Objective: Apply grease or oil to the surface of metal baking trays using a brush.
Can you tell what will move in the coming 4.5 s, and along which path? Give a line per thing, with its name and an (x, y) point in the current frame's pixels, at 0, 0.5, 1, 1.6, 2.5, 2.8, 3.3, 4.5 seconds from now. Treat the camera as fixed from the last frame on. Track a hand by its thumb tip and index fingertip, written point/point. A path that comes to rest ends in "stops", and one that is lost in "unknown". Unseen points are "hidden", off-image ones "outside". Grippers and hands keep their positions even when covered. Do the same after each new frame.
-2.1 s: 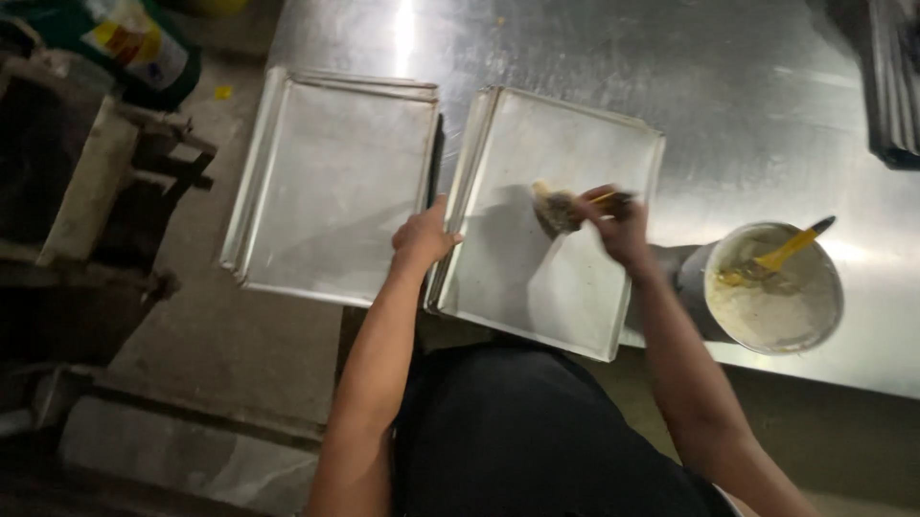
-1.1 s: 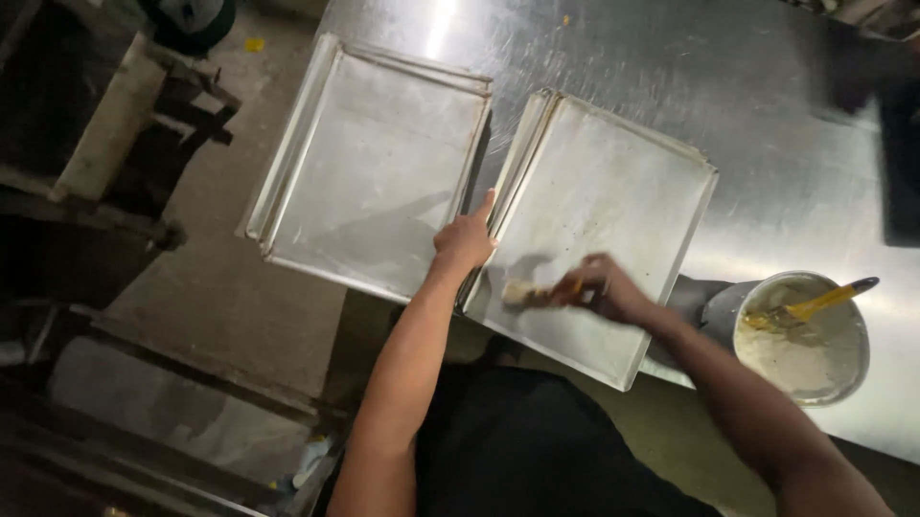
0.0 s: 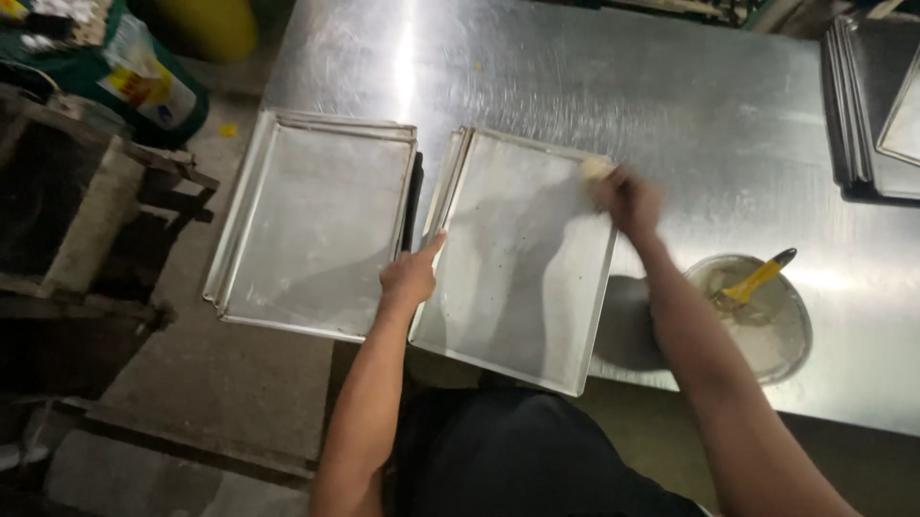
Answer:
yellow-handled grease brush: (609, 180) (606, 271) (462, 256) (359, 253) (691, 322) (784, 353) (734, 324) (499, 188)
silver metal baking tray: (515, 258) (523, 262) (387, 256) (290, 254) (291, 229) stops
left hand: (430, 271)/(442, 230) (434, 268)/(418, 244) (300, 269)/(307, 257) (211, 293)/(193, 294) (395, 264)/(390, 244) (423, 269)/(407, 242) (416, 271)/(407, 249) (416, 262)/(423, 231)
right hand: (594, 191)/(603, 191) (612, 263)/(613, 262) (466, 248)/(472, 245) (360, 243)/(365, 242) (688, 307)/(700, 308) (789, 340)/(807, 351) (735, 304)/(748, 310) (501, 189)/(500, 194)

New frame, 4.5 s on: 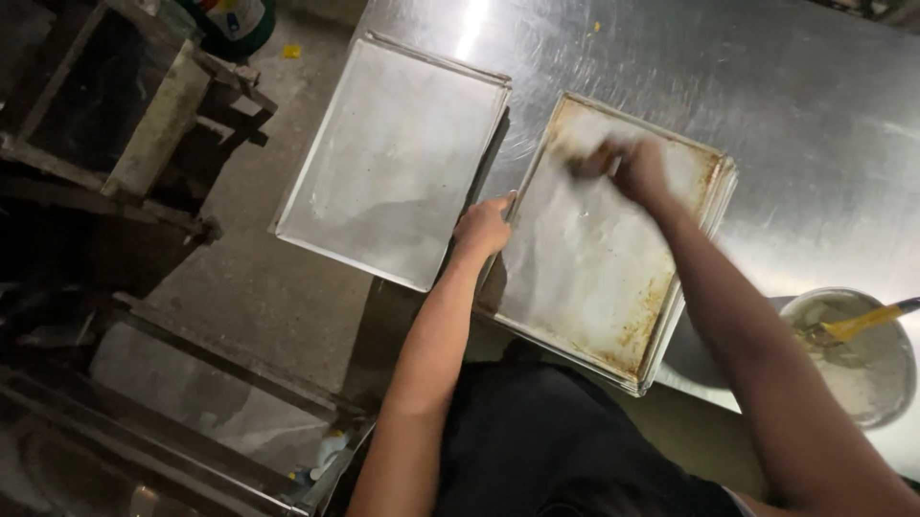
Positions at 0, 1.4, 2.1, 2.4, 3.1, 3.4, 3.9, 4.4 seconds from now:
yellow-handled grease brush: (601, 161) (709, 202) (634, 299) (611, 299) (831, 390) (816, 340) (700, 257) (544, 249)
baking tray with brown-stained edges: (604, 240) (604, 240) (510, 209) (405, 180) (379, 171) stops
left hand: (501, 221)/(513, 191) (507, 219)/(520, 184) (427, 187)/(436, 154) (314, 174)/(324, 141) (462, 218)/(463, 195) (499, 234)/(498, 199) (494, 227)/(497, 195) (487, 230)/(504, 192)
right hand: (602, 162)/(600, 167) (740, 194)/(711, 206) (622, 294)/(628, 292) (604, 295)/(613, 295) (843, 379)/(857, 396) (816, 324)/(821, 336) (697, 258)/(706, 254) (566, 241)/(564, 236)

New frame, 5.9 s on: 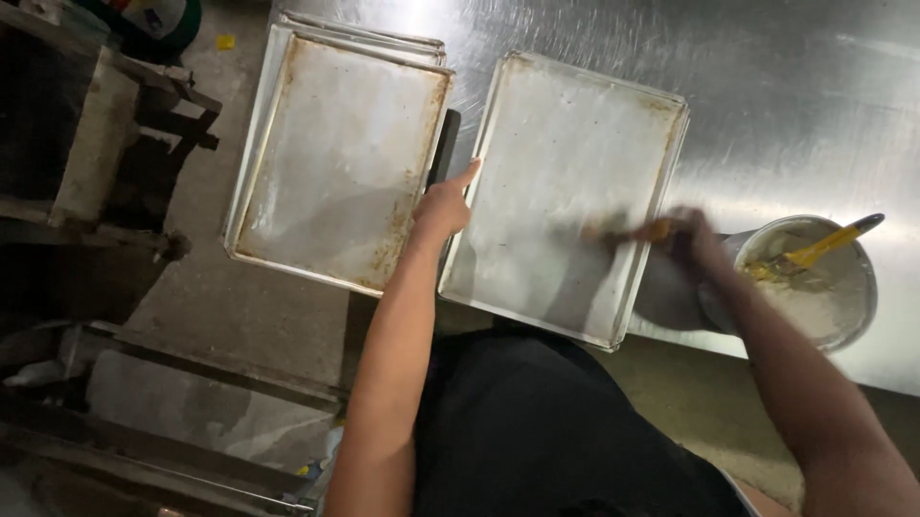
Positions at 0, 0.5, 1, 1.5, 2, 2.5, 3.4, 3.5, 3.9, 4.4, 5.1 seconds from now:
yellow-handled grease brush: (635, 233) (593, 233) (611, 242) (625, 272) (615, 274) (434, 215) (668, 270) (763, 315) (791, 282) (734, 231) (570, 98)
baking tray with a stained corner: (562, 198) (562, 198) (562, 198) (545, 206) (460, 191) (324, 185) (318, 166) stops
left hand: (455, 207)/(476, 158) (444, 208)/(466, 160) (445, 199)/(450, 175) (465, 208)/(461, 204) (364, 177)/(372, 151) (228, 205)/(218, 186) (370, 231)/(371, 221) (421, 237)/(425, 226) (449, 235)/(448, 207) (454, 226)/(455, 193) (461, 224)/(469, 188)
right hand: (678, 211)/(653, 221) (599, 236)/(608, 227) (620, 238)/(623, 234) (622, 262)/(627, 261) (607, 268)/(616, 269) (437, 211)/(443, 208) (674, 272)/(683, 266) (769, 300)/(785, 298) (798, 267)/(800, 277) (732, 226)/(740, 223) (570, 103)/(573, 105)

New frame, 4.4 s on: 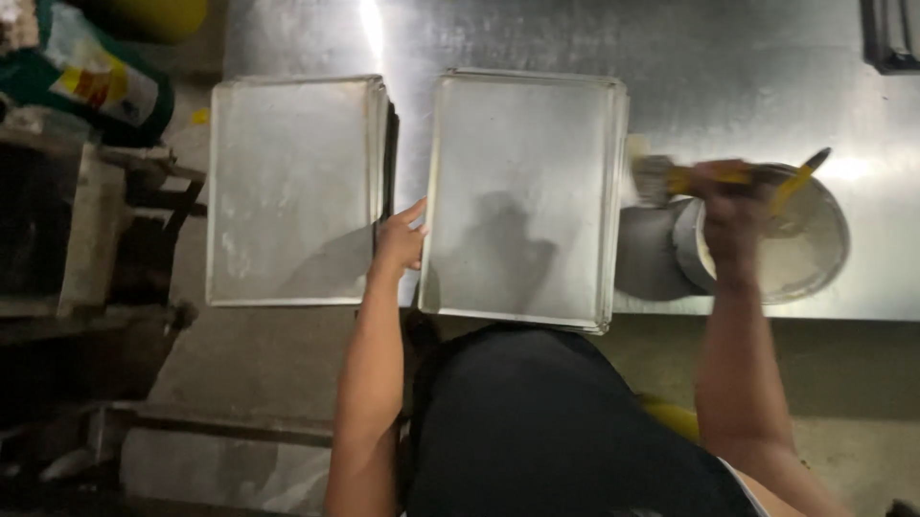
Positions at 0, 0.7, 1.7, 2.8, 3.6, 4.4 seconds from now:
yellow-handled grease brush: (697, 178) (519, 88) (550, 186) (526, 263) (571, 264) (757, 222)
silver metal baking tray: (517, 198) (517, 198) (517, 198) (517, 198) (263, 207) (286, 194)
left hand: (429, 228)/(425, 197) (436, 226)/(438, 191) (427, 224)/(427, 183) (408, 213)/(404, 171) (199, 229)/(199, 200) (421, 233)/(414, 208)
right hand: (693, 173)/(702, 169) (520, 92)/(523, 93) (584, 162)/(563, 179) (520, 278)/(524, 269) (566, 257)/(573, 254) (764, 201)/(773, 212)

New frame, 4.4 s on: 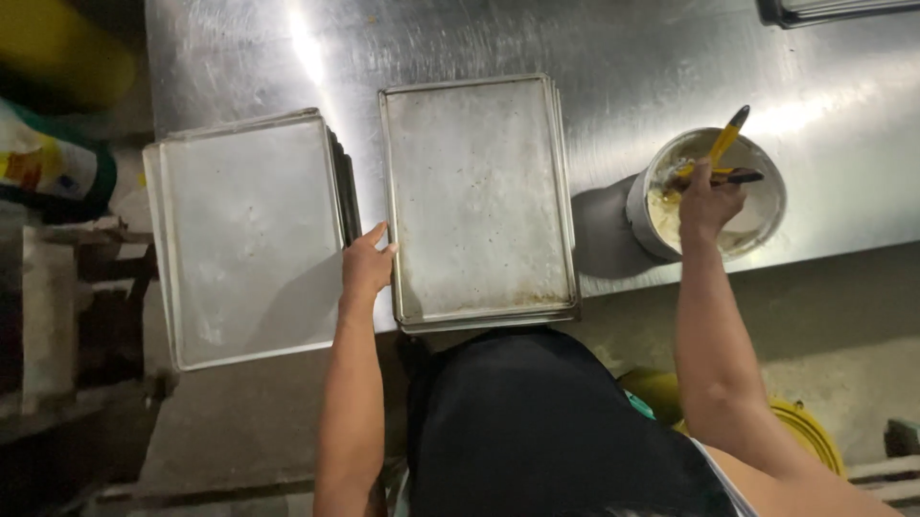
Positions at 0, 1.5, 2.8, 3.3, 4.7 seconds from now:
yellow-handled grease brush: (710, 178) (450, 204) (544, 85) (530, 213) (749, 220)
speckled metal baking tray: (477, 200) (477, 200) (477, 200) (467, 179) (225, 258)
left hand: (395, 246)/(383, 223) (400, 238)/(394, 197) (388, 232)/(381, 193) (379, 225)/(368, 184) (382, 249)/(377, 232)
right hand: (713, 157)/(723, 166) (458, 201)/(462, 204) (539, 99)/(545, 99) (516, 225)/(517, 215) (738, 208)/(760, 216)

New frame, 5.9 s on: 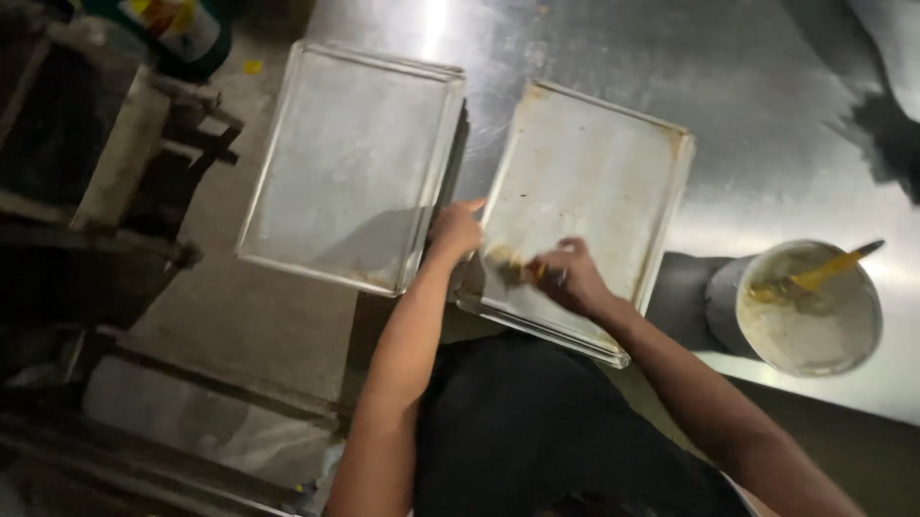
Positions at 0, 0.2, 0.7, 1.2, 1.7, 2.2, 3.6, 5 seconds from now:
yellow-handled grease brush: (529, 269) (525, 254) (557, 207) (627, 118) (591, 325) (657, 142) (708, 313) (543, 227)
left hand: (477, 224)/(483, 199) (473, 226)/(485, 194) (484, 213)/(487, 192) (479, 216)/(486, 181) (480, 214)/(486, 179) (478, 211)/(478, 175) (421, 200)/(422, 181) (464, 222)/(480, 193)
right hand: (537, 268)/(535, 263) (543, 254)/(537, 241) (565, 211)/(564, 210) (620, 126)/(627, 121) (601, 327)/(598, 323) (662, 145)/(653, 149) (698, 292)/(709, 299) (539, 230)/(545, 227)

